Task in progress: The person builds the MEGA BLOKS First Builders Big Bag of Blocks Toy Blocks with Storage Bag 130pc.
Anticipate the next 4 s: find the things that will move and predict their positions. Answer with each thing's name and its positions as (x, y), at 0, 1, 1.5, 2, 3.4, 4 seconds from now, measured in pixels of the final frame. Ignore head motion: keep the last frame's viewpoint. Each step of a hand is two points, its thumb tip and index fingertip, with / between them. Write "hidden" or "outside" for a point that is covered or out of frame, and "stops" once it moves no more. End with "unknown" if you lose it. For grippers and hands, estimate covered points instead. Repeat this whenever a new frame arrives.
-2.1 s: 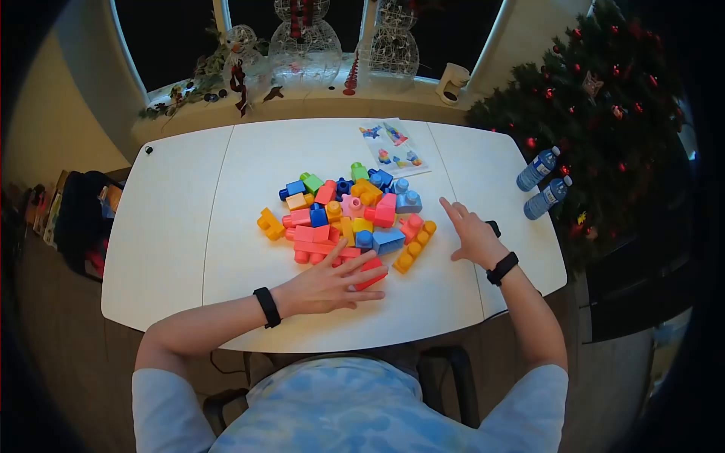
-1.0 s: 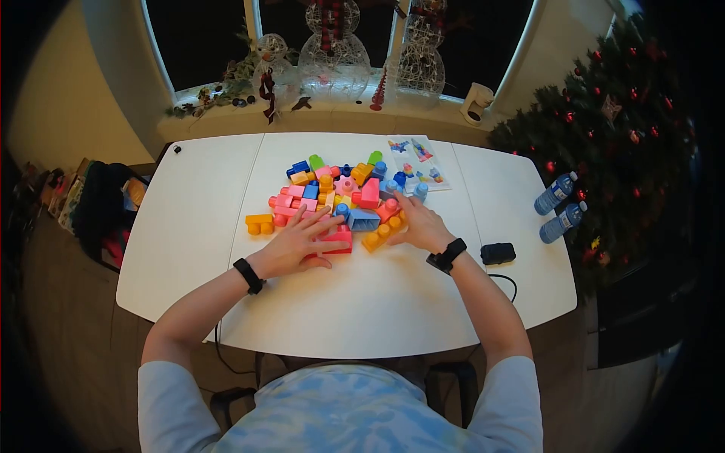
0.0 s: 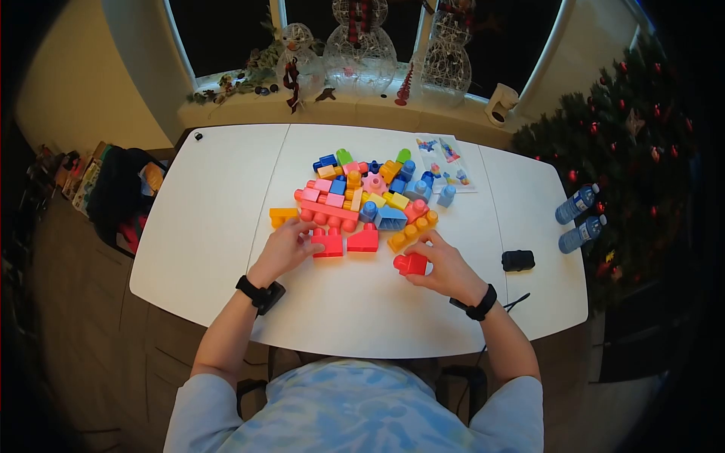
red two-stud block: (327, 243) (386, 274) (389, 278) (378, 278) (366, 288) (366, 292)
red sloped block: (411, 264) (454, 267) (357, 261) (353, 277) (333, 287) (340, 291)
red sloped block: (362, 240) (362, 240) (362, 240) (362, 240) (428, 280) (402, 288)
left hand: (321, 246)/(314, 226) (383, 283)/(391, 255) (362, 272)/(363, 247) (360, 287)/(358, 266) (338, 300)/(337, 270) (349, 300)/(347, 282)
right hand: (407, 277)/(407, 252) (447, 280)/(454, 246) (395, 273)/(398, 229) (379, 287)/(376, 265) (435, 288)/(436, 255) (407, 294)/(405, 276)

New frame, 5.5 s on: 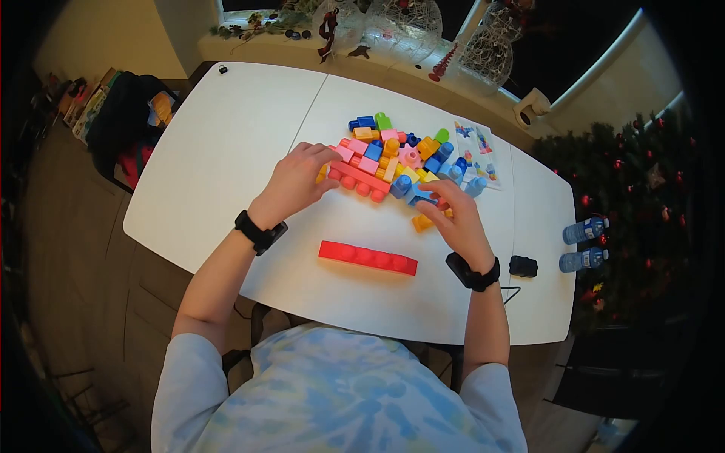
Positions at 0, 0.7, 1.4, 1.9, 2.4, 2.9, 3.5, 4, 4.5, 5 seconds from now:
long pink four-stud block: (358, 181) (366, 206) (366, 255) (373, 260) (372, 262) (373, 260) (371, 261) stops
long yellow four-stud block: (425, 221) (425, 221) (425, 221) (425, 221) (417, 236) (372, 244) stops
pink one-stud block: (336, 155) (336, 155) (336, 155) (336, 155) (336, 155) (336, 155) (336, 155) (332, 160) (340, 228) (343, 241)
left hand: (336, 187)/(339, 159) (345, 213)/(356, 192) (344, 263)/(350, 241) (345, 265)/(352, 246) (335, 265)/(341, 242) (338, 261)/(349, 223) (312, 171)/(313, 138) (331, 167)/(329, 147) (339, 233)/(349, 216) (347, 241)/(354, 230)
right hand: (418, 203)/(424, 187) (384, 218)/(384, 194) (388, 270)/(390, 251) (411, 258)/(410, 235) (438, 244)/(438, 231) (400, 248)/(394, 241) (442, 240)/(444, 226) (443, 257)/(446, 244) (401, 283)/(416, 238) (384, 282)/(393, 244)

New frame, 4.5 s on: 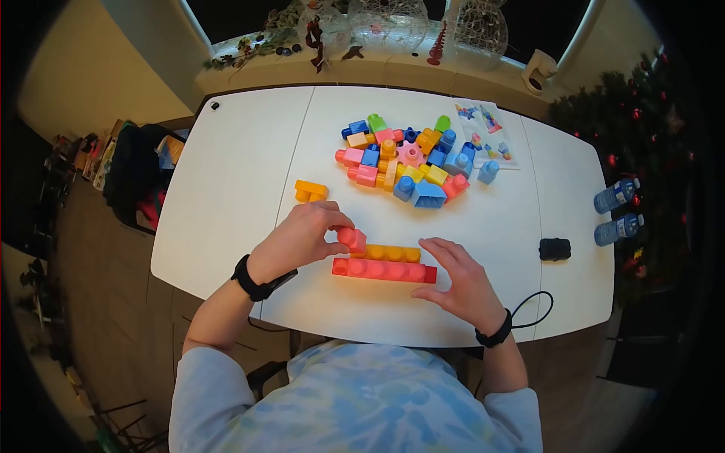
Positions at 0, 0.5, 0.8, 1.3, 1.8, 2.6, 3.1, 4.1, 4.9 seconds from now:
long pink four-stud block: (386, 270) (383, 273) (384, 273) (386, 276) (386, 276) (384, 278) (373, 276) (385, 276) (383, 273)
pink one-stud block: (352, 239) (358, 251) (358, 252) (357, 253) (357, 253) (373, 256) (373, 255) (382, 255) (382, 252)
pink one-stud block: (350, 156) (350, 156) (350, 156) (349, 160) (349, 181) (357, 259) (356, 256) stops
pink one-stud block: (364, 174) (364, 174) (364, 174) (364, 174) (364, 174) (364, 174) (364, 174) (350, 181) (386, 256)
left hand: (344, 247)/(352, 228) (355, 253)/(361, 241) (360, 238)/(361, 227) (335, 164)/(336, 147) (338, 181)/(343, 164) (373, 282)/(389, 238) (364, 286)/(367, 223) (360, 284)/(365, 248) (356, 280)/(360, 248)
right hand: (416, 289)/(425, 240) (402, 288)/(406, 247) (402, 284)/(406, 245) (481, 254)/(491, 268) (457, 252)/(459, 250) (405, 282)/(415, 257) (374, 291)/(375, 257) (356, 180)/(348, 174) (392, 256)/(389, 242)

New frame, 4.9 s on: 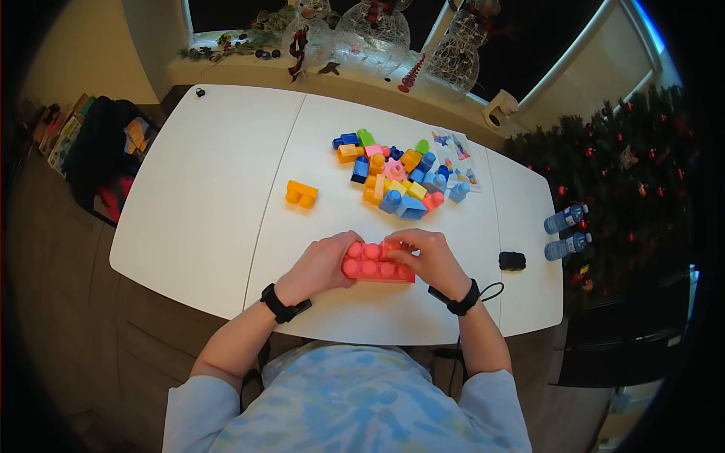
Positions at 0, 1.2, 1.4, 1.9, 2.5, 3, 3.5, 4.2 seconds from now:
pink one-stud block: (376, 151) (376, 151) (373, 152) (408, 227) (407, 251) stops
right hand: (392, 252)/(389, 239) (386, 145)/(382, 136) (384, 152)/(378, 142) (416, 229)/(418, 213) (412, 255)/(411, 244) (404, 256)/(405, 250) (402, 267)/(391, 238) (325, 198)/(299, 177)

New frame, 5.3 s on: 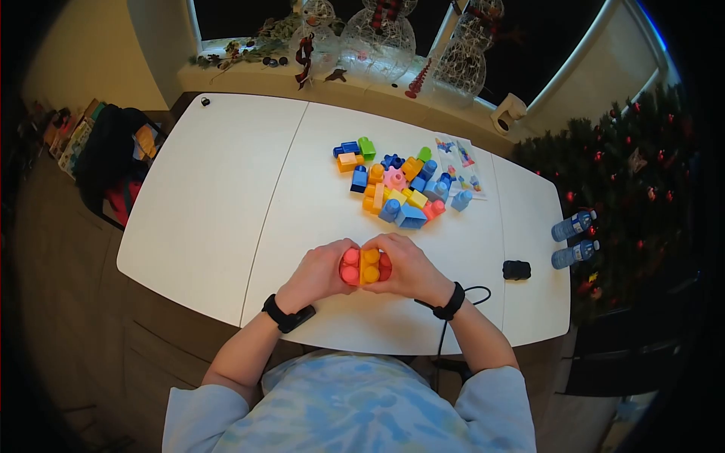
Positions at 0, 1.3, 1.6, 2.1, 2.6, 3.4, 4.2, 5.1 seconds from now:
long pink four-stud block: (353, 275) (382, 280) (382, 280) (351, 276) (351, 276) (360, 277) stops
yellow two-stud block: (374, 198) (369, 200) (377, 196) (389, 268) stops
yellow one-stud block: (376, 173) (376, 173) (376, 173) (376, 173) (376, 173) (376, 173) (377, 179) (354, 256)
left hand: (355, 283)/(356, 251) (356, 288)/(357, 246) (365, 289)/(364, 246) (361, 288)/(363, 248) (362, 287)/(364, 248) (343, 243)/(346, 198) (372, 184)/(382, 164) (356, 265)/(362, 243)
right hand: (365, 284)/(367, 248) (371, 205)/(369, 181) (375, 211)/(375, 172) (387, 285)/(392, 247) (386, 287)/(388, 251) (393, 288)/(399, 251) (391, 290)/(399, 251) (387, 290)/(395, 250)

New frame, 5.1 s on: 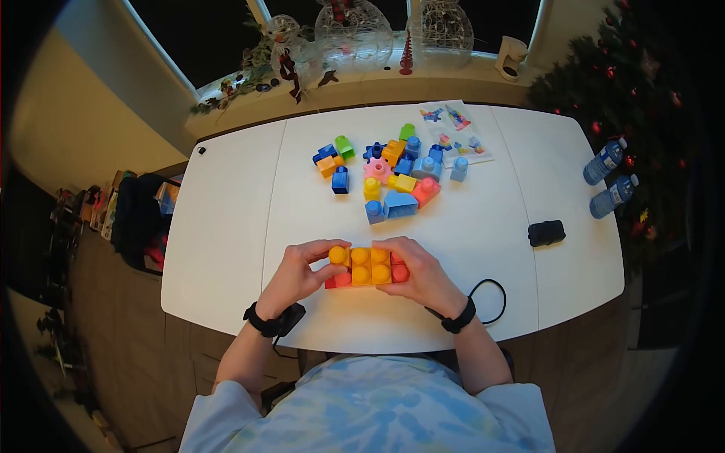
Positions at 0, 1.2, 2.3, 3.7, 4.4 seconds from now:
yellow one-stud block: (328, 165) (328, 165) (402, 248) stops
left hand: (342, 265)/(345, 243) (326, 172)/(316, 164) (352, 293)/(342, 235) (351, 289)/(341, 249) (350, 288)/(342, 251)

